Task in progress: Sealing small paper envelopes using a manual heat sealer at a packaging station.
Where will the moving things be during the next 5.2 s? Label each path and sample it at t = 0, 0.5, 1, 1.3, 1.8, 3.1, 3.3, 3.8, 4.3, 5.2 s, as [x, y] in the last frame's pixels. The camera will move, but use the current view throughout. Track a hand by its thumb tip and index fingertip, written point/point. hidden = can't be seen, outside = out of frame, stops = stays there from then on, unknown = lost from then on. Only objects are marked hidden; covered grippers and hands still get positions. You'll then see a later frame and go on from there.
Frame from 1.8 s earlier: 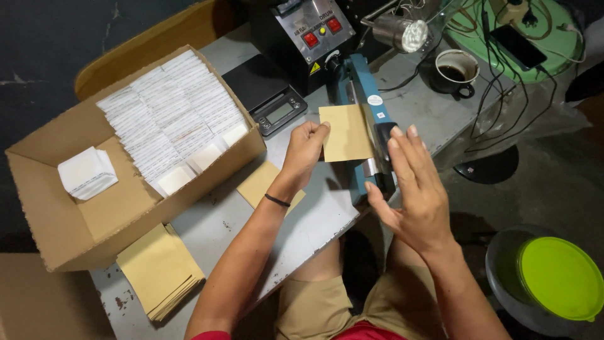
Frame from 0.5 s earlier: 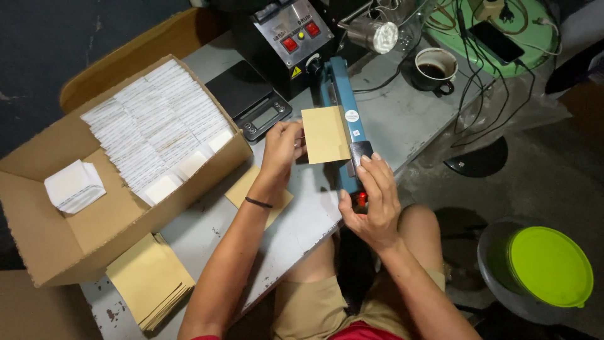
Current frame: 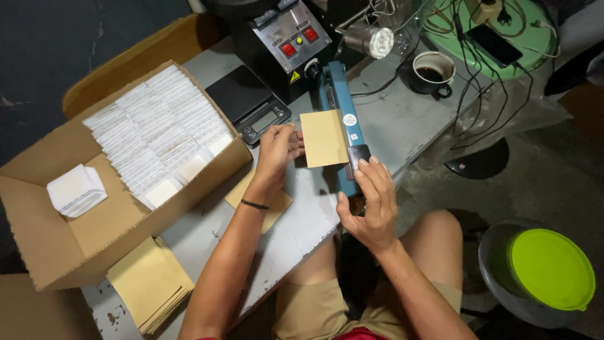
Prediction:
tan paper envelope: [324, 138] [324, 138] [325, 138] [325, 138] [326, 138] [262, 197] [259, 220] [247, 212] [253, 217] [259, 216]
blue heat sealer with lever arm: [351, 127] [351, 127] [351, 126] [352, 127] [352, 125] [352, 107] stops
left hand: [295, 126]/[295, 127] [303, 126]/[307, 131] [314, 129]/[317, 137] [319, 135]/[319, 139] [320, 139]/[322, 141] [248, 193]/[242, 178] [247, 188]/[246, 184] [224, 184]/[227, 183] [226, 191]/[229, 194] [237, 209]/[237, 209]
right hand: [339, 191]/[355, 171] [340, 191]/[357, 170] [341, 191]/[358, 170] [341, 190]/[358, 171] [343, 190]/[359, 169] [272, 174]/[271, 176] [254, 192]/[250, 192] [268, 192]/[265, 196] [283, 190]/[280, 194] [275, 180]/[273, 184]

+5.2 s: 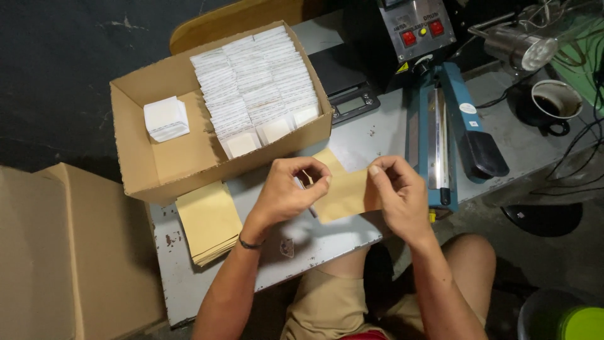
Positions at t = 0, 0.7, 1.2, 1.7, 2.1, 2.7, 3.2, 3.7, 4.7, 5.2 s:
tan paper envelope: [345, 195] [355, 187] [352, 189] [339, 183] [345, 175] [238, 227] [206, 222] stops
tan paper envelope: [327, 162] [327, 162] [327, 162] [327, 162] [327, 162] [327, 162] [327, 162] [327, 162] [327, 162] [307, 183]
left hand: [329, 181]/[329, 181] [322, 176]/[324, 172] [319, 170]/[322, 173] [308, 164]/[311, 171] [310, 165]/[311, 165] [193, 239]/[199, 247] [160, 233]/[164, 243] [165, 234]/[166, 233] [206, 220]/[206, 218] [301, 196]/[293, 172]
right hand: [375, 166]/[370, 168] [394, 161]/[388, 165] [392, 160]/[386, 171] [336, 204]/[339, 185] [354, 181]/[352, 177] [240, 220]/[243, 223] [210, 209]/[218, 217] [207, 214]/[212, 211] [265, 204]/[264, 200] [311, 193]/[337, 166]

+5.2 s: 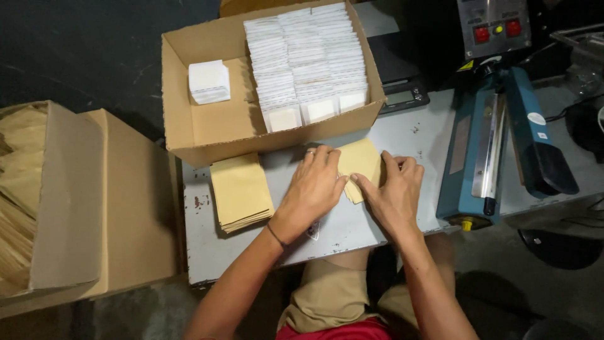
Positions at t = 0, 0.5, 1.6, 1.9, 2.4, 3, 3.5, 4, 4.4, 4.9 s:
tan paper envelope: [360, 167] [365, 165] [371, 155] [385, 155] [393, 152] [419, 150] [442, 138] [469, 136] [472, 141] [474, 140]
left hand: [343, 180]/[338, 155] [347, 169]/[344, 139] [340, 135]/[350, 130] [360, 148]/[352, 140] [371, 142]/[370, 151] [397, 143]/[395, 150] [422, 134]/[417, 140] [450, 123]/[447, 134] [454, 129]/[451, 136] [455, 129]/[452, 135]
right hand: [354, 179]/[384, 155] [358, 178]/[386, 154] [399, 174]/[400, 175] [418, 172]/[416, 174] [421, 178]/[413, 183] [452, 181]/[440, 186] [481, 191]/[500, 209] [466, 199]/[524, 177] [462, 196]/[522, 174] [466, 194]/[526, 173]

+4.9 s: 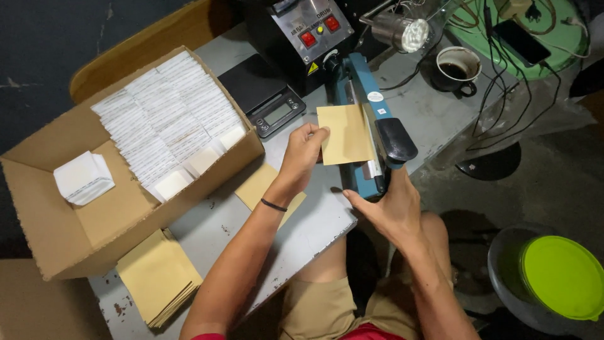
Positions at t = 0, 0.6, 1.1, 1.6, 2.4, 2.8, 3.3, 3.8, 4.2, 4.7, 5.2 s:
blue heat sealer with lever arm: [377, 104] [377, 104] [377, 104] [375, 115] [374, 123] stops
left hand: [324, 131]/[327, 136] [324, 133]/[327, 137] [327, 130]/[325, 140] [328, 131]/[325, 141] [324, 130]/[325, 136] [328, 132]/[329, 139] [323, 126]/[324, 132] [327, 123]/[329, 134] [332, 125]/[332, 136] [338, 132]/[333, 136] [332, 134]/[331, 137]
right hand: [347, 192]/[386, 151] [347, 195]/[386, 151] [367, 186]/[433, 134] [365, 193]/[389, 161] [365, 196]/[384, 171] [364, 197]/[384, 175] [362, 195]/[383, 175] [361, 194]/[382, 175] [360, 194]/[383, 176] [361, 194]/[383, 176] [362, 188]/[382, 170]

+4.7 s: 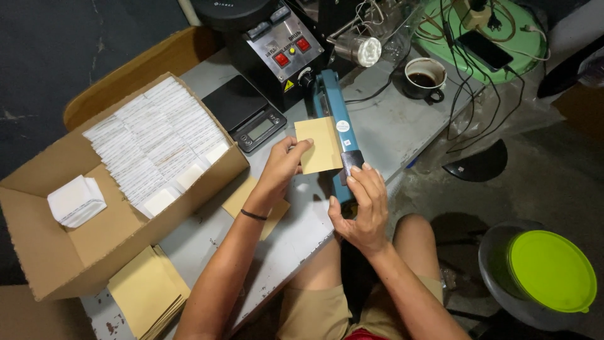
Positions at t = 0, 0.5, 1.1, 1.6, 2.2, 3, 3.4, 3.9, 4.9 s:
tan paper envelope: [318, 145] [318, 145] [298, 149] [260, 193] [241, 223] [237, 217] [240, 217] [231, 215] [168, 293]
blue heat sealer with lever arm: [344, 133] [344, 131] [345, 115] stops
left hand: [312, 141]/[310, 145] [307, 143]/[307, 146] [286, 153]/[283, 156] [255, 203]/[249, 206] [227, 200]/[226, 196] [203, 196]/[205, 199] [202, 196]/[206, 200] [189, 198]/[196, 205] [122, 329]/[132, 330]
right hand: [331, 196]/[348, 178] [331, 190]/[346, 172] [318, 225]/[321, 223] [274, 180]/[274, 179] [233, 204]/[231, 205] [261, 194]/[260, 198] [263, 192]/[262, 198] [247, 226]/[244, 226] [150, 292]/[154, 301]

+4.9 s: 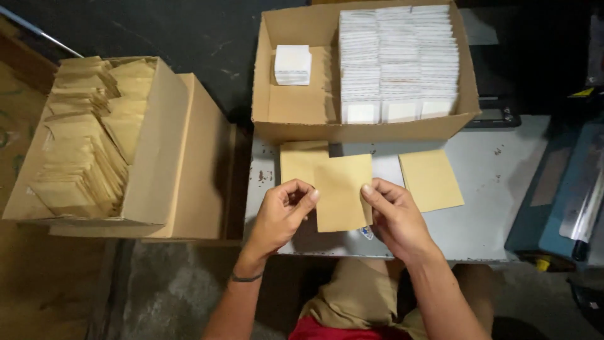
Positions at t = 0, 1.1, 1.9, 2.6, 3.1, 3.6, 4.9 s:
tan paper envelope: [343, 193] [304, 171] stops
left hand: [318, 193]/[317, 199] [279, 169]/[276, 179] [303, 189]/[288, 162] [321, 173]/[322, 165] [404, 181]/[406, 165] [418, 184]/[416, 153] [425, 163]/[421, 162]
right hand: [360, 185]/[354, 193] [316, 172]/[328, 167] [309, 188]/[317, 157] [346, 179]/[349, 182] [430, 184]/[462, 168] [429, 189]/[465, 167] [476, 185]/[479, 181]

